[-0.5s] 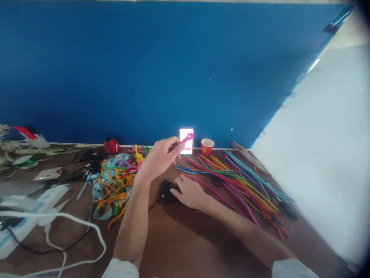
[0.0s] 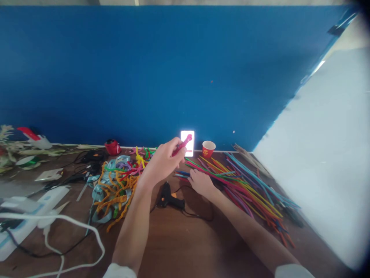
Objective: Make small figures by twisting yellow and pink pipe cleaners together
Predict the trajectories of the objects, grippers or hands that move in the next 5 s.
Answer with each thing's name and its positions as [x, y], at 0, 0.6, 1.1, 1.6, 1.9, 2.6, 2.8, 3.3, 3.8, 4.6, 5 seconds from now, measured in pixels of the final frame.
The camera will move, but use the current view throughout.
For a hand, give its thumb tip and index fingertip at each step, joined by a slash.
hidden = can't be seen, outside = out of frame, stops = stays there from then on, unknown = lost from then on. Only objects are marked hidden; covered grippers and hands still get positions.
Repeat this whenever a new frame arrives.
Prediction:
twisted pink pipe cleaner figure: [183, 144] [184, 140] [188, 142] [196, 147] [196, 148] [198, 149] [199, 150] [200, 153] [200, 153] [198, 155] [200, 161]
long pink pipe cleaner: hidden [218, 192] [231, 184] [229, 190] [227, 188] [231, 192] [231, 192] [231, 191] [229, 190] [226, 187] [226, 186]
left hand: [187, 148]/[183, 156] [183, 143]/[182, 153] [188, 145]/[184, 156] [195, 151]/[191, 160] [196, 152]/[191, 162] [198, 153]/[193, 162] [197, 151]/[192, 163] [199, 148]/[195, 164] [200, 150]/[195, 166] [202, 150]/[196, 166] [203, 154]/[196, 171]
right hand: [190, 177]/[191, 177] [190, 171]/[191, 174] [213, 155]/[211, 155] [211, 156]/[208, 159] [211, 155]/[209, 160] [208, 157]/[207, 161] [208, 157]/[206, 160] [205, 158]/[204, 160] [205, 159]/[203, 162] [202, 160]/[202, 165] [202, 161]/[205, 169]

